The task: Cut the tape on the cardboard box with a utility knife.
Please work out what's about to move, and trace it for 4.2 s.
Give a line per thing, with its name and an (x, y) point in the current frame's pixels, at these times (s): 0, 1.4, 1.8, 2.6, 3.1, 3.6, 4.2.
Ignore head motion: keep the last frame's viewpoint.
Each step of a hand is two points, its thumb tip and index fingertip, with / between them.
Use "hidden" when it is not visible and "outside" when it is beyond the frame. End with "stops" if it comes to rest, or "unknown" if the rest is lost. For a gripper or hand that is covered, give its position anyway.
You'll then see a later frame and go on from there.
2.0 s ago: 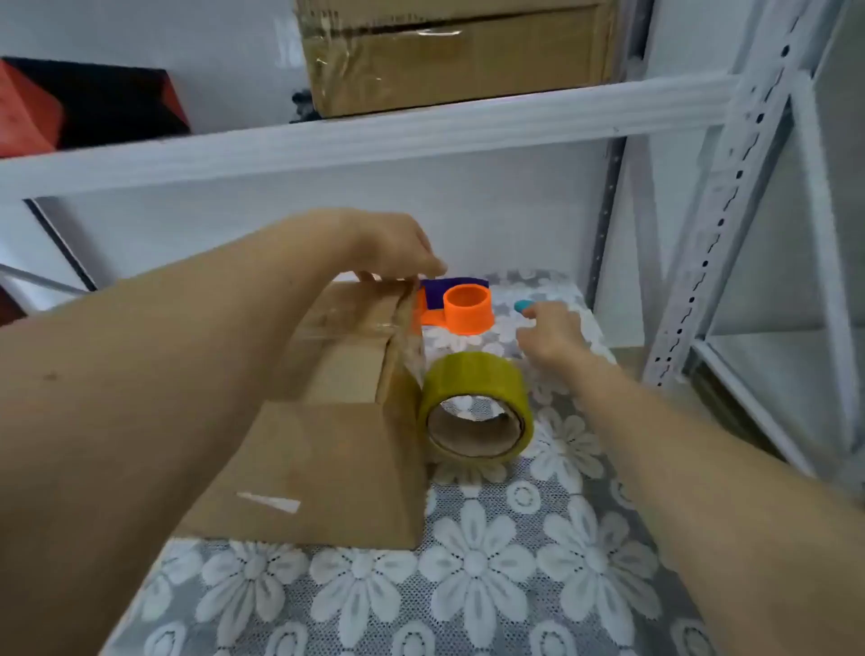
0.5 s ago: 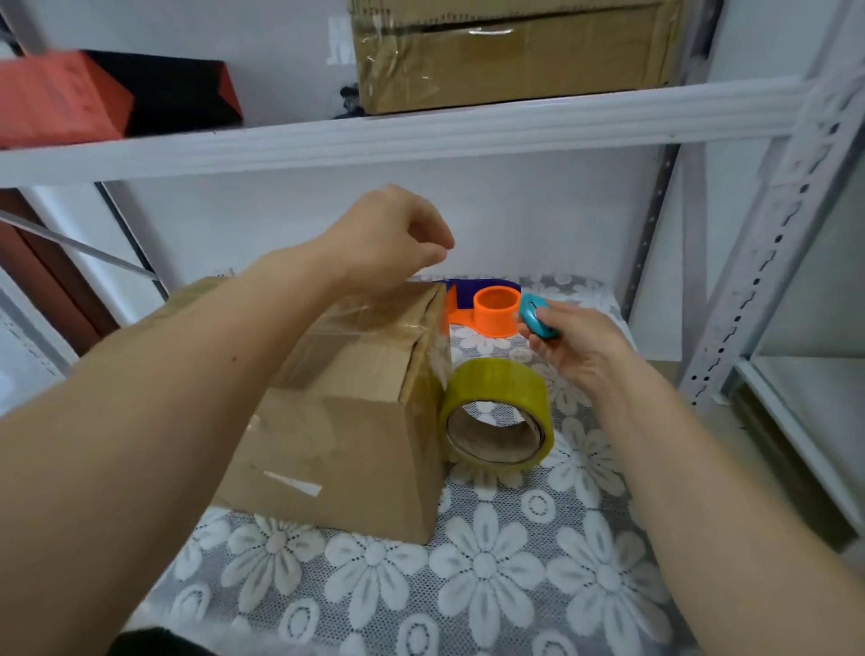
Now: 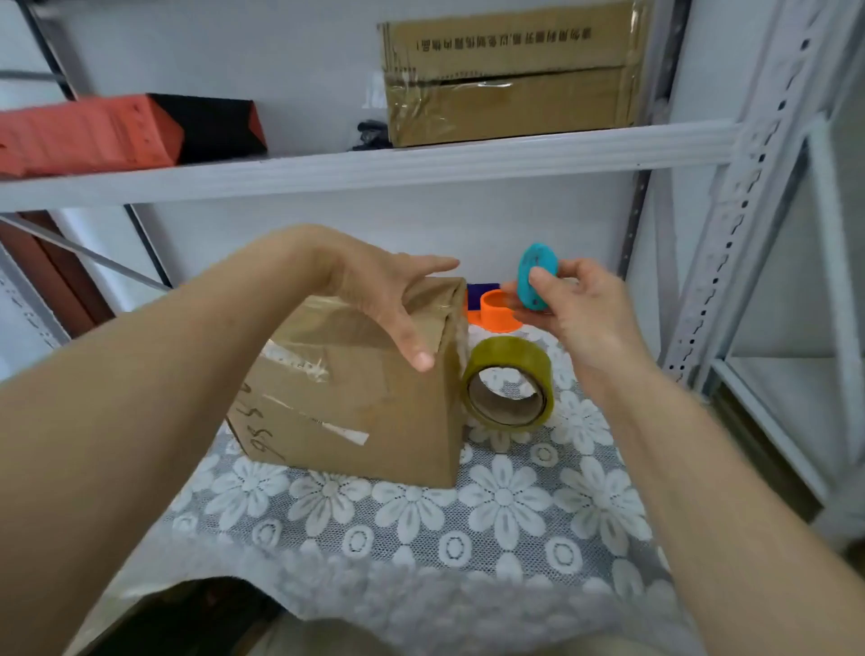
small teal utility knife: (537, 276) (417, 265) (437, 266) (420, 299) (448, 312) (444, 319) (452, 317)
yellowish roll of clear tape: (508, 384) (508, 384) (508, 384) (508, 384) (508, 384) (508, 384) (470, 368)
brown cardboard box with handwritten numbers: (354, 381) (285, 380) (280, 379) stops
left hand: (430, 375)/(461, 267) (330, 367)/(348, 290) (368, 325)/(361, 282) (386, 299)/(408, 282) (398, 307)/(380, 268) (422, 366)/(369, 305) (427, 371)/(372, 306)
right hand: (537, 269)/(536, 266) (409, 264)/(408, 272) (436, 263)/(423, 265) (415, 295)/(400, 295) (442, 301)/(434, 306) (437, 312)/(441, 322) (441, 303)/(458, 308)

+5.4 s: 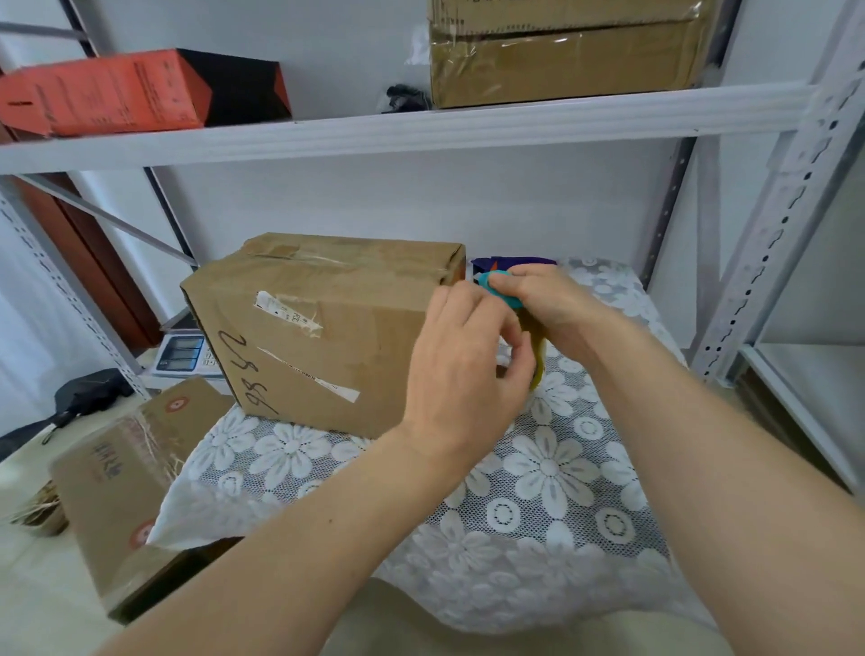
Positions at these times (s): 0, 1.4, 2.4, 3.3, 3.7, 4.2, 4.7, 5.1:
small teal utility knife: (497, 288) (485, 294) (476, 291) (477, 290) (470, 299) (473, 300) (472, 305) (487, 293)
yellowish roll of clear tape: (524, 349) (495, 343) (493, 344) (495, 346) (491, 350) (492, 352) (491, 354) (498, 385)
left hand: (519, 335)/(507, 343) (489, 335)/(500, 338) (487, 333)/(501, 337) (455, 319)/(479, 351) (452, 324)/(477, 348) (451, 324)/(474, 348) (452, 324)/(476, 351) (454, 355)/(485, 383)
right hand: (485, 281)/(497, 297) (474, 290)/(495, 296) (464, 284)/(480, 287) (463, 283)/(478, 289) (458, 291)/(470, 298) (456, 291)/(466, 301) (456, 297)/(465, 308) (473, 285)/(482, 305)

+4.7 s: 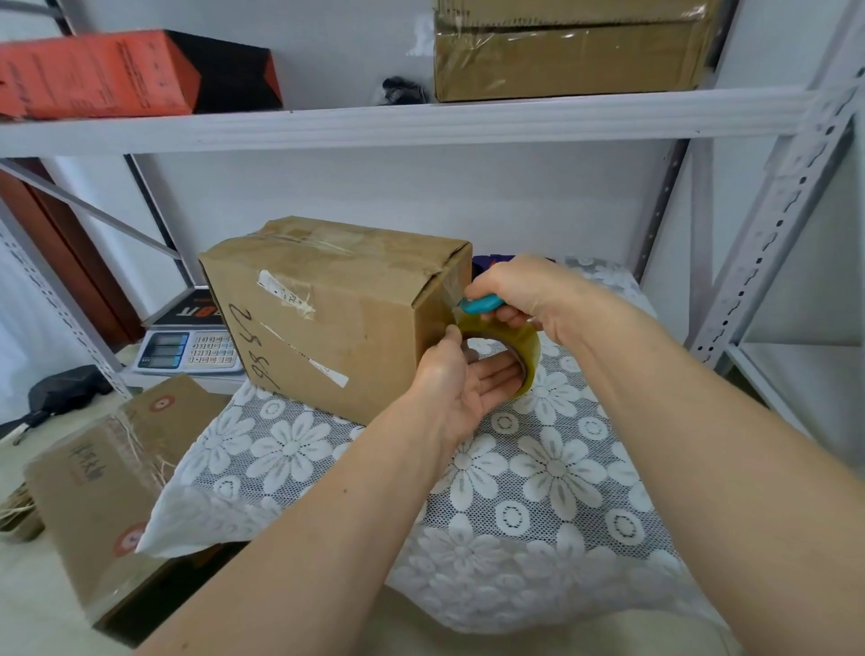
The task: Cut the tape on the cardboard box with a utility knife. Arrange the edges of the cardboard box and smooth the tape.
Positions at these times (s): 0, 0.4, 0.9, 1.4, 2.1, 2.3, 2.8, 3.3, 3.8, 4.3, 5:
small teal utility knife: (481, 304) (496, 292) (521, 308) (545, 316) (562, 370) (562, 387) hidden hidden hidden hidden (561, 383)
yellowish roll of clear tape: (497, 354) (503, 385) (500, 372) (520, 373) (505, 376) (539, 383) (488, 393) stops
brown cardboard box with handwritten numbers: (337, 321) (337, 321) (337, 321) (337, 321) (337, 321) (337, 321) (328, 326) (306, 324) (314, 327) (316, 341) (314, 342)
left hand: (459, 323)/(480, 350) (459, 355)/(489, 383) (532, 369)/(521, 378) (564, 398)/(521, 387) (557, 398)/(527, 392) (561, 375)/(533, 357) (462, 296)/(408, 221) (432, 315)/(418, 249) (433, 316)/(403, 232) (458, 310)/(438, 241) (449, 348)/(436, 244)
right hand: (465, 296)/(474, 307) (482, 284)/(491, 304) (520, 303)/(527, 304) (544, 314)/(546, 314) (550, 366)/(573, 364) (553, 371)/(566, 373) (490, 271)/(477, 271) (456, 235)/(428, 255) (458, 234)/(415, 253) (461, 256)/(425, 264) (477, 253)/(436, 253)

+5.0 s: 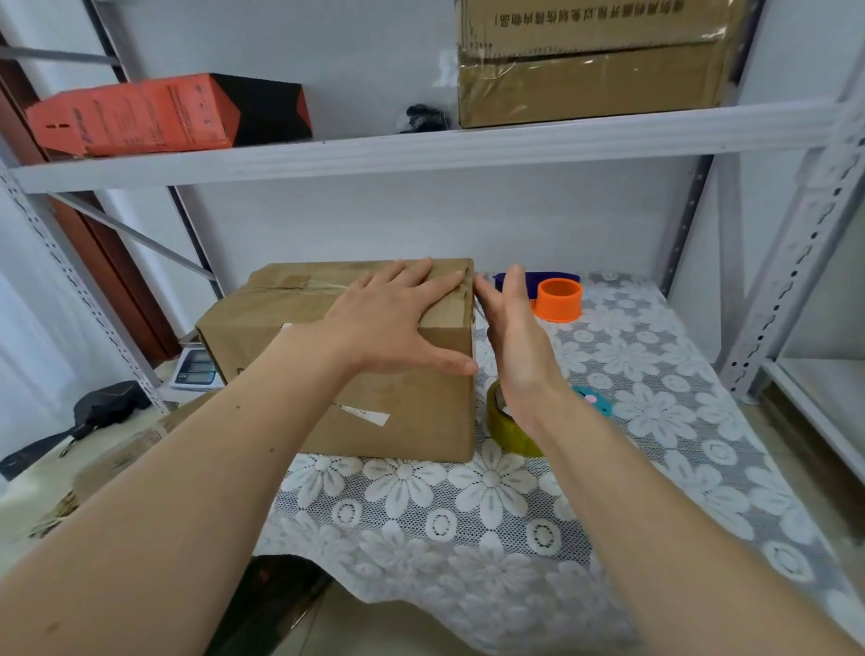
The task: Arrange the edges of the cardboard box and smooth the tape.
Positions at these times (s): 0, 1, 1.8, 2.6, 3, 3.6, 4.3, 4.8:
left hand: (478, 366)/(464, 265) (473, 376)/(463, 266) (471, 379)/(466, 266) (456, 390)/(465, 268) (456, 392)/(465, 268) (454, 390)/(463, 266) stops
right hand: (504, 274)/(463, 273) (487, 309)/(477, 288) (491, 308)/(476, 288) (469, 283)/(451, 283) (485, 250)/(429, 287) (488, 239)/(418, 275) (459, 294)/(446, 297) (470, 286)/(420, 298)

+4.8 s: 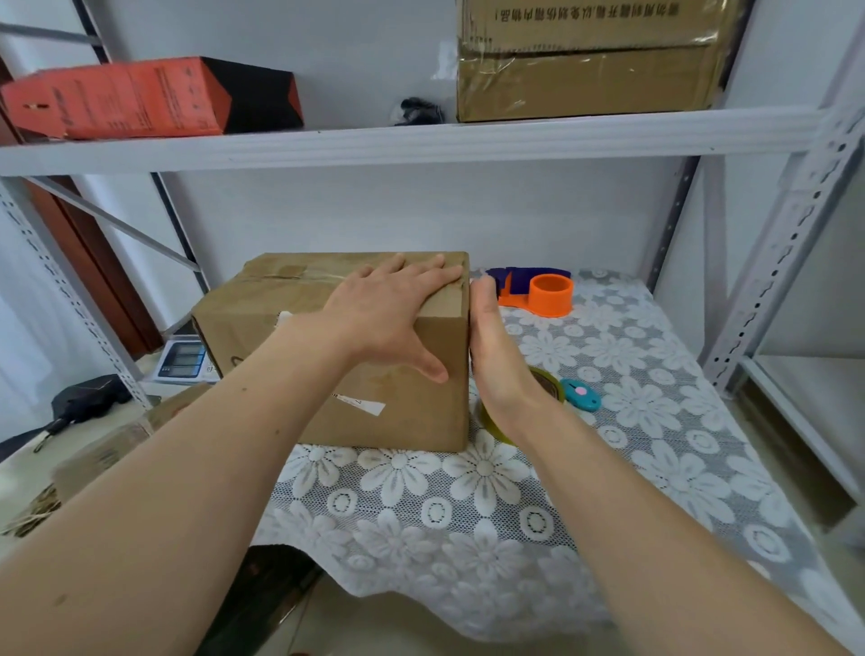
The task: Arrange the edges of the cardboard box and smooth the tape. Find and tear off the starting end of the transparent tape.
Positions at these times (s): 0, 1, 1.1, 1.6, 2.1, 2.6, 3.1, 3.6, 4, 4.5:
yellowish roll of clear tape: (526, 403) (521, 404) (521, 401) (553, 391) (575, 376) (565, 382) (552, 377) (566, 384) (557, 391) (556, 396)
left hand: (451, 377)/(463, 257) (480, 446)/(492, 435) (476, 450)/(486, 449) (539, 374)/(543, 379) (555, 368)/(566, 374) (561, 421)/(565, 378) (580, 413)/(525, 360) (576, 439)/(550, 340) (558, 383)/(541, 358) (521, 351)/(552, 362)
right hand: (475, 278)/(423, 290) (492, 428)/(500, 410) (499, 423)/(518, 429) (552, 425)/(551, 410) (570, 395)/(564, 399) (575, 362)/(549, 385) (576, 358)/(542, 368) (585, 361)/(553, 376) (569, 386)/(548, 384) (561, 397)/(543, 398)

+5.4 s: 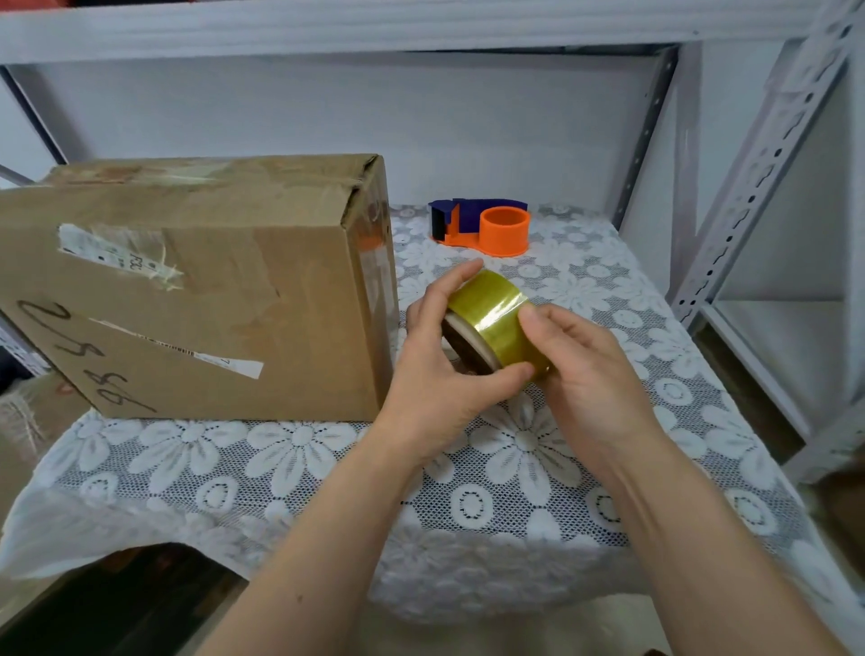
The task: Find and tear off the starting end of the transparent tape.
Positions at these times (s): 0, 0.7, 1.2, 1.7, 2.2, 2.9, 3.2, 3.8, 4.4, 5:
yellowish roll of clear tape: (495, 327) (525, 370) (532, 325) (529, 328) (506, 346) (512, 312) (504, 321) (528, 318) (521, 320) (521, 320)
left hand: (534, 374)/(490, 261) (508, 319)/(521, 312) (507, 333)/(524, 334) (499, 330)/(531, 347) (544, 426)/(490, 253) (526, 349)/(475, 282) (475, 308)/(506, 298) (495, 324)/(522, 292) (486, 337)/(514, 299) (488, 333)/(516, 296)
right hand: (521, 306)/(493, 332) (564, 273)/(565, 340) (544, 285)/(528, 314) (520, 321)/(499, 307) (505, 338)/(474, 331) (531, 303)/(493, 303) (509, 320)/(481, 306) (532, 291)/(496, 283) (521, 297)/(492, 291) (514, 294)/(493, 294)

